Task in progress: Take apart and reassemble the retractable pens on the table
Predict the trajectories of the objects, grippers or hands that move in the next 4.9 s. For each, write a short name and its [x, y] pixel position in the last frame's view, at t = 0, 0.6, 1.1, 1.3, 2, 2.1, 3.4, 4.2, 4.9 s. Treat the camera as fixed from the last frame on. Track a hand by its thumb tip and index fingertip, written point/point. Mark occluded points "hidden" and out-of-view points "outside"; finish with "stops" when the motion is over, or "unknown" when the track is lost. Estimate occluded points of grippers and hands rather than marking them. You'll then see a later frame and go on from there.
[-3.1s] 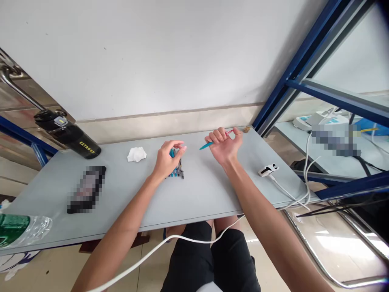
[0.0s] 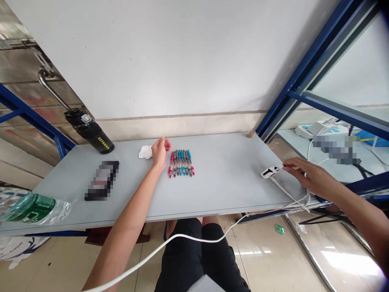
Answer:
pink retractable pen: [171, 164] [171, 164] [171, 164] [171, 164] [171, 164] [171, 164] [172, 156] [181, 138] [209, 135]
small white earbud: [280, 167] [271, 170] hidden hidden hidden hidden hidden hidden hidden
left hand: [164, 135]/[169, 141] [166, 135]/[170, 141] [168, 135]/[172, 142] [168, 135]/[172, 142] [166, 133]/[169, 141] [166, 134]/[168, 142] [174, 152]/[172, 153] [179, 139]/[178, 139] [172, 148]/[171, 148]
right hand: [283, 171]/[282, 168] [270, 172]/[272, 176] [267, 171]/[271, 175] [266, 171]/[270, 166] [257, 165]/[267, 151] [252, 163]/[257, 152] [198, 150]/[204, 154] [193, 151]/[195, 147] [204, 140]/[203, 145]

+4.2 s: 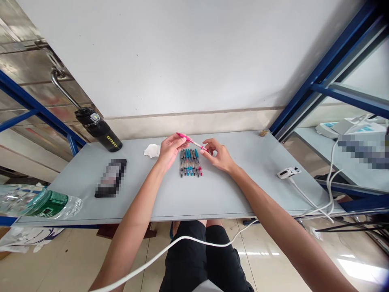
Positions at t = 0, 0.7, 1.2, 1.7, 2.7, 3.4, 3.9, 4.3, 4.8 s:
pink retractable pen: [192, 142] [212, 137] [202, 141] [206, 146] [203, 149] [226, 134] [220, 137] [220, 137] [221, 140]
left hand: [187, 139]/[185, 139] [179, 147]/[178, 148] [119, 163]/[124, 156] [109, 192]/[116, 177] [105, 187]/[110, 179] [104, 188]/[107, 178] [100, 196]/[106, 184] [101, 197]/[109, 186] [108, 197]/[115, 179]
right hand: [201, 151]/[204, 147] [213, 140]/[211, 145] [207, 146]/[203, 146] [204, 148]/[204, 149] [201, 149]/[202, 153] [220, 132]/[217, 136] [217, 133]/[216, 142] [216, 133]/[215, 142] [220, 130]/[212, 140]

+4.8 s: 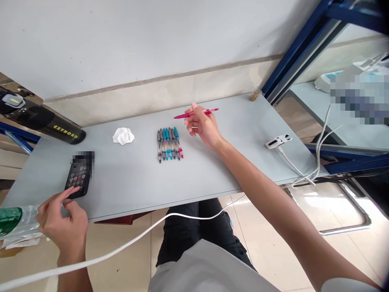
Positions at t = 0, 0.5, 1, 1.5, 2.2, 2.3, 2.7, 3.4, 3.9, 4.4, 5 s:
pink retractable pen: [196, 114] [189, 116] [193, 119] [186, 131] [178, 127] [178, 127] [177, 128] [176, 128] [166, 120] stops
left hand: [73, 200]/[74, 181] [95, 184]/[98, 167] [156, 140]/[161, 133] [180, 124]/[178, 122] [167, 117]/[165, 120] [170, 120]/[167, 117] [170, 119]/[168, 121] [171, 120]/[169, 123] [144, 108]/[148, 122] [142, 107]/[146, 121] [140, 107]/[144, 122]
right hand: [194, 99]/[188, 114] [194, 101]/[186, 110] [190, 108]/[189, 118] [177, 123]/[185, 135] [181, 128]/[182, 131] [181, 128]/[182, 131] [179, 130]/[179, 134] [178, 130]/[179, 134] [182, 125]/[184, 129] stops

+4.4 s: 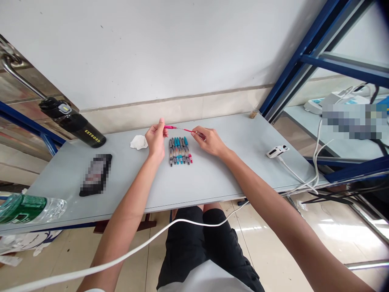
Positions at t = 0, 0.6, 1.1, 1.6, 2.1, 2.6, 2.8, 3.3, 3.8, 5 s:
pink retractable pen: [179, 128] [179, 128] [183, 132] [190, 136] [190, 135] [190, 136] [190, 136] [191, 135] [189, 131] [220, 132]
left hand: [163, 117]/[163, 129] [162, 117]/[162, 129] [172, 120]/[170, 130] [189, 133]/[186, 135] [192, 137]/[189, 131] [191, 136]/[186, 130] [189, 133]/[185, 130] [189, 133]/[187, 133] [185, 132]/[184, 129] [106, 178]/[106, 166]
right hand: [193, 133]/[193, 137] [193, 133]/[193, 137] [192, 135]/[191, 138] [191, 138]/[192, 139] [192, 139]/[194, 139] [191, 140]/[193, 138] [191, 140]/[193, 138] [190, 137]/[195, 138] [190, 134]/[196, 137] [230, 107]/[227, 127]

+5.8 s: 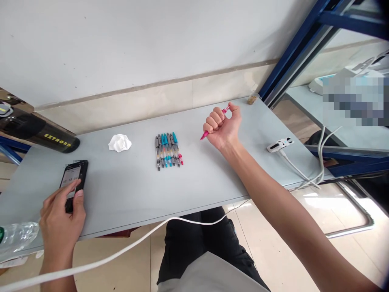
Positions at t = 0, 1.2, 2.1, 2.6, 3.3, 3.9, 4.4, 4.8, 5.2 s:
pink retractable pen: [216, 122] [189, 149] [181, 149] [183, 149] [181, 148] [181, 148] [185, 145] [190, 133] [198, 137]
gray retractable pen: [157, 153] [157, 153] [157, 153] [157, 153] [156, 159] [147, 151] [152, 152] [157, 154] [156, 154]
left hand: [84, 193]/[81, 178] [82, 198]/[81, 186] [152, 167]/[155, 156] [158, 153]/[158, 149] [159, 148]/[158, 141] [147, 138]/[149, 135] [154, 138]/[153, 139] [160, 141]/[159, 141] [160, 141]/[159, 139]
right hand: [230, 91]/[222, 119] [176, 143]/[192, 148] [175, 136]/[186, 147] [176, 135]/[189, 145] [179, 130]/[192, 141] [180, 130]/[192, 142] [184, 145]/[179, 138] [192, 137]/[190, 128] [196, 138]/[191, 127]

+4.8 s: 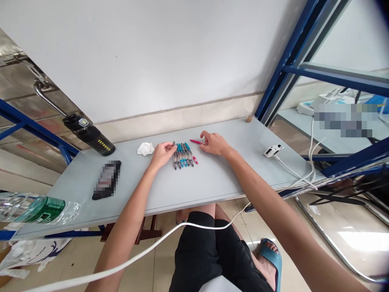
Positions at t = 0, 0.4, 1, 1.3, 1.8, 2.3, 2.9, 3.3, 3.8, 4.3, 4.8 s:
pink retractable pen: [200, 144] [207, 147] hidden hidden hidden hidden hidden hidden [210, 158] stops
gray retractable pen: [175, 156] [175, 156] [179, 138] [181, 142] [182, 143] [184, 143] [183, 145] [180, 143] [179, 141] [172, 137] [176, 140]
left hand: [178, 147]/[176, 149] [178, 148]/[176, 147] [171, 139]/[170, 136] [177, 143]/[176, 142] [178, 146]/[176, 147] [177, 145]/[177, 149] [178, 144]/[174, 154] [170, 137]/[168, 154] [167, 137]/[165, 154] [159, 134]/[160, 151] [164, 135]/[162, 153]
right hand: [202, 146]/[200, 140] [205, 147]/[201, 139] [189, 142]/[188, 141] [189, 144]/[189, 148] [191, 143]/[190, 146] [192, 143]/[189, 144] [192, 144]/[189, 146] [193, 143]/[190, 140] stops

